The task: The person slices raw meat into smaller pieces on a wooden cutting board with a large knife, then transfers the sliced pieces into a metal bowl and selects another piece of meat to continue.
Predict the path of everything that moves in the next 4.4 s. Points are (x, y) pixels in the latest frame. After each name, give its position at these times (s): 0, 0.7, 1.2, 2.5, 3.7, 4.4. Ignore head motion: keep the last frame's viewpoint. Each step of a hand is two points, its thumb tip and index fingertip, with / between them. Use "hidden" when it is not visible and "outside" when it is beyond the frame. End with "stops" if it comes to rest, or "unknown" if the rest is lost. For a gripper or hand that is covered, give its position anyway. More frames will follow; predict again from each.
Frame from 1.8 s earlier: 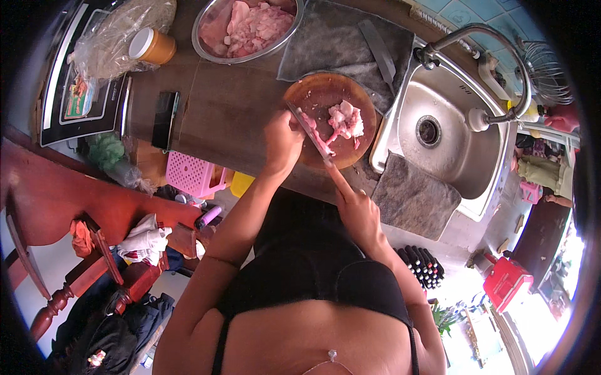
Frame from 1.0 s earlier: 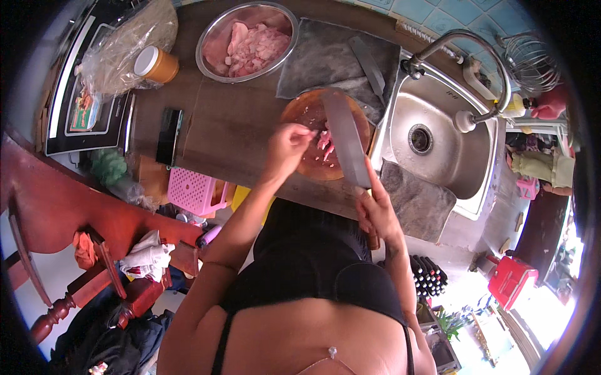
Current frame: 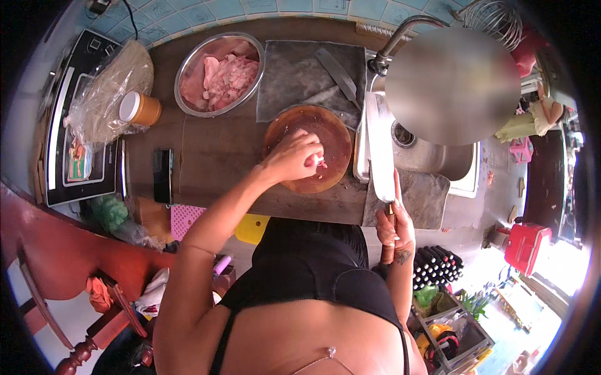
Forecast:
large knife with wooden handle: (381, 171) (380, 169) (376, 173) (372, 172) (379, 180) (340, 165)
long strip of raw meat: (211, 72) (211, 72) (211, 72) (207, 69) (300, 109) (293, 147)
left hand: (314, 165)/(319, 156) (285, 93)/(290, 85) (296, 127)/(304, 113) (208, 60)/(205, 61) (266, 103)/(265, 96) (327, 155)/(333, 141)
right hand: (397, 199)/(394, 175) (389, 205)/(390, 181) (385, 208)/(388, 184) (379, 208)/(385, 181) (384, 207)/(391, 182) (337, 219)/(346, 191)

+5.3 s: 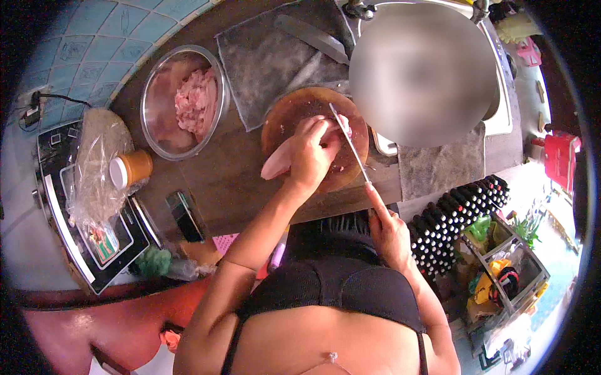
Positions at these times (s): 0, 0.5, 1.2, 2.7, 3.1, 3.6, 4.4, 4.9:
large knife with wooden handle: (357, 157) (352, 149) (341, 138) (348, 171) (328, 119) (323, 114) (343, 167) (327, 117)
long strip of raw meat: (293, 150) (291, 152) (289, 151) (284, 152) (279, 154) (275, 157) stops
left hand: (335, 135)/(339, 122) (331, 131)/(329, 123) (333, 134)/(336, 122) (329, 139)/(334, 128) (324, 135)/(335, 124) (322, 136)/(328, 132) (319, 137)/(321, 131) (317, 137)/(317, 135)
right hand: (372, 209)/(368, 179) (365, 199)/(363, 168) (361, 193)/(356, 164) (360, 225)/(357, 195) (341, 175)/(339, 143) (338, 173)/(336, 139) (359, 222)/(358, 191) (337, 175)/(336, 140)

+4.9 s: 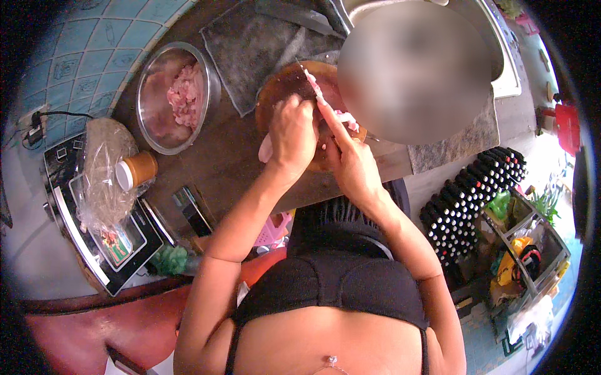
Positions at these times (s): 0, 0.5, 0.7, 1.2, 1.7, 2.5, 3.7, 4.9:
large knife with wooden handle: (317, 93) (308, 91) (335, 134) (333, 134) (311, 98) (340, 120) (334, 93) (340, 139)
handful of sliced meat pieces: (347, 120) (347, 120) (347, 120) (347, 120) (347, 120) (347, 120) (298, 119) hidden
left hand: (311, 115)/(310, 113) (310, 114)/(308, 111) (304, 111)/(304, 108) (307, 116)/(309, 109) (306, 115)/(309, 107) (311, 111)/(302, 98) (282, 102)/(300, 87) (320, 127)/(317, 110)
right hand: (336, 152)/(330, 115) (333, 149)/(326, 113) (356, 189)/(350, 156) (362, 194)/(355, 162) (335, 150)/(326, 114) (364, 170)/(361, 133) (376, 125)/(360, 85) (372, 193)/(362, 162)

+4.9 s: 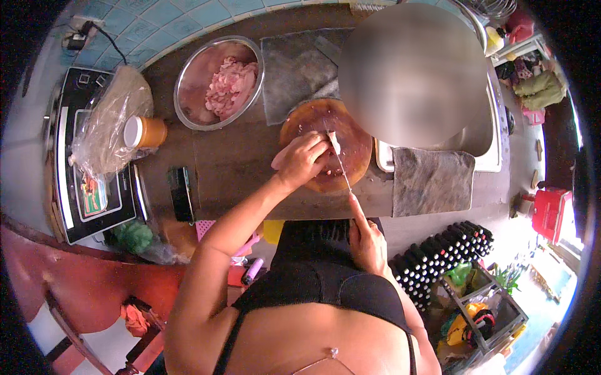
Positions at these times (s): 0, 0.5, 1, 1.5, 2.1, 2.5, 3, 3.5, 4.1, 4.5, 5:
large knife with wooden handle: (343, 172) (341, 172) (340, 168) (350, 138) (322, 131) (330, 157) (343, 164) (338, 171) (340, 176) (325, 147) (339, 148)
long strip of raw meat: (285, 157) (286, 156) (285, 154) (306, 148) (286, 155) (283, 159) (283, 158) (283, 158) (282, 161) (282, 159) (300, 153)
left hand: (330, 157)/(333, 143) (327, 153)/(331, 144) (322, 150)/(324, 143) (323, 151)/(330, 144) (326, 157)/(333, 145) (324, 156)/(329, 147) (325, 154)/(327, 145) (324, 154)/(326, 144) (321, 157)/(321, 149) (321, 155)/(322, 148) (321, 155)/(324, 144)
right hand: (355, 224)/(355, 195) (352, 219)/(350, 190) (352, 212)/(350, 180) (357, 190)/(359, 158) (339, 187)/(335, 156) (346, 208)/(343, 178) (361, 214)/(357, 182) (354, 222)/(352, 193) (353, 221)/(350, 192) (346, 195)/(338, 164) (358, 199)/(355, 167)

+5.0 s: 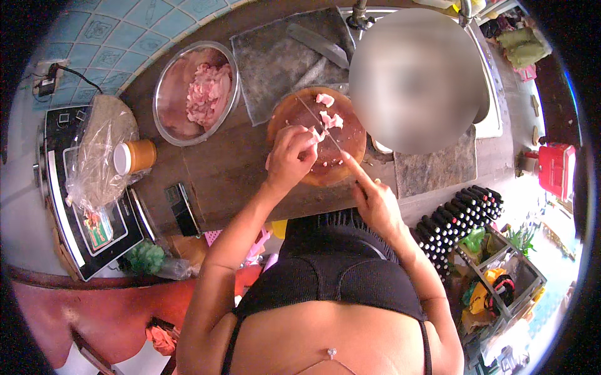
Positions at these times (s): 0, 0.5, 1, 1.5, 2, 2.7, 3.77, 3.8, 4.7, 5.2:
large knife with wooden handle: (331, 137) (304, 123) (331, 160) (306, 134) (297, 118) (328, 141) (306, 126) (305, 123) (327, 166) (323, 162)
long strip of raw meat: (291, 147) (278, 155) (288, 148) (290, 148) (288, 147) (295, 145) (293, 149) (294, 150) (289, 149) (289, 150)
left hand: (313, 146)/(314, 135) (312, 148)/(311, 137) (311, 146)/(316, 133) (313, 147)/(313, 131) (311, 147)/(311, 134) (311, 146)/(310, 136) (316, 150)/(310, 135) (315, 149)/(310, 136) (309, 149)/(307, 134) (307, 148)/(305, 143)
right hand: (358, 186)/(350, 154) (334, 167)/(321, 136) (358, 209)/(351, 181) (338, 184)/(325, 152) (330, 164)/(318, 135) (354, 183)/(344, 152) (330, 174)/(322, 141) (330, 174)/(322, 141) (352, 211)/(344, 182) (348, 205)/(339, 178)

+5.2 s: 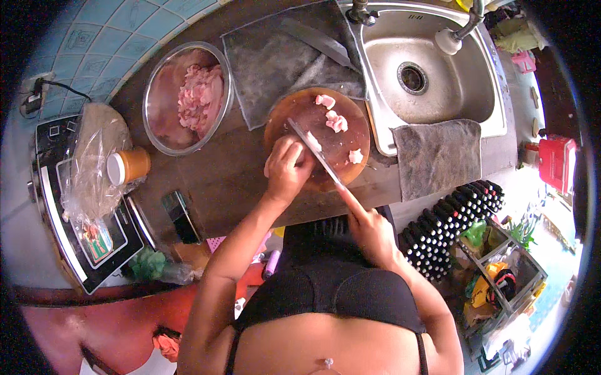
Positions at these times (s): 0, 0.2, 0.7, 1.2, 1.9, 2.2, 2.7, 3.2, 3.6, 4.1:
large knife with wooden handle: (325, 166) (298, 128) (360, 131) (368, 126) (359, 111) (385, 107) (392, 127) (384, 133) (351, 141) (336, 133)
long strip of raw meat: (288, 157) (287, 158) (282, 164) (282, 164) (282, 164) (282, 164) (295, 153) (318, 144) (326, 140) (320, 140)
handful of sliced meat pieces: (336, 122) (336, 122) (336, 122) (353, 145) (325, 143) (198, 96) hidden hidden hidden hidden
left hand: (308, 151)/(305, 146) (309, 150)/(307, 145) (311, 115)/(315, 107) (357, 155)/(358, 147) (303, 136)/(319, 118) (178, 100)/(190, 84) (296, 151)/(289, 129) (321, 131)/(309, 122) (333, 136)/(333, 123) (330, 137)/(330, 123)
right hand: (351, 210)/(341, 182) (329, 177)/(315, 142) (386, 171)/(381, 137) (409, 148)/(387, 132) (399, 142)/(378, 106) (416, 140)/(405, 105) (422, 165)/(413, 126) (411, 170)/(404, 131) (386, 179)/(373, 151) (376, 169)/(357, 143)

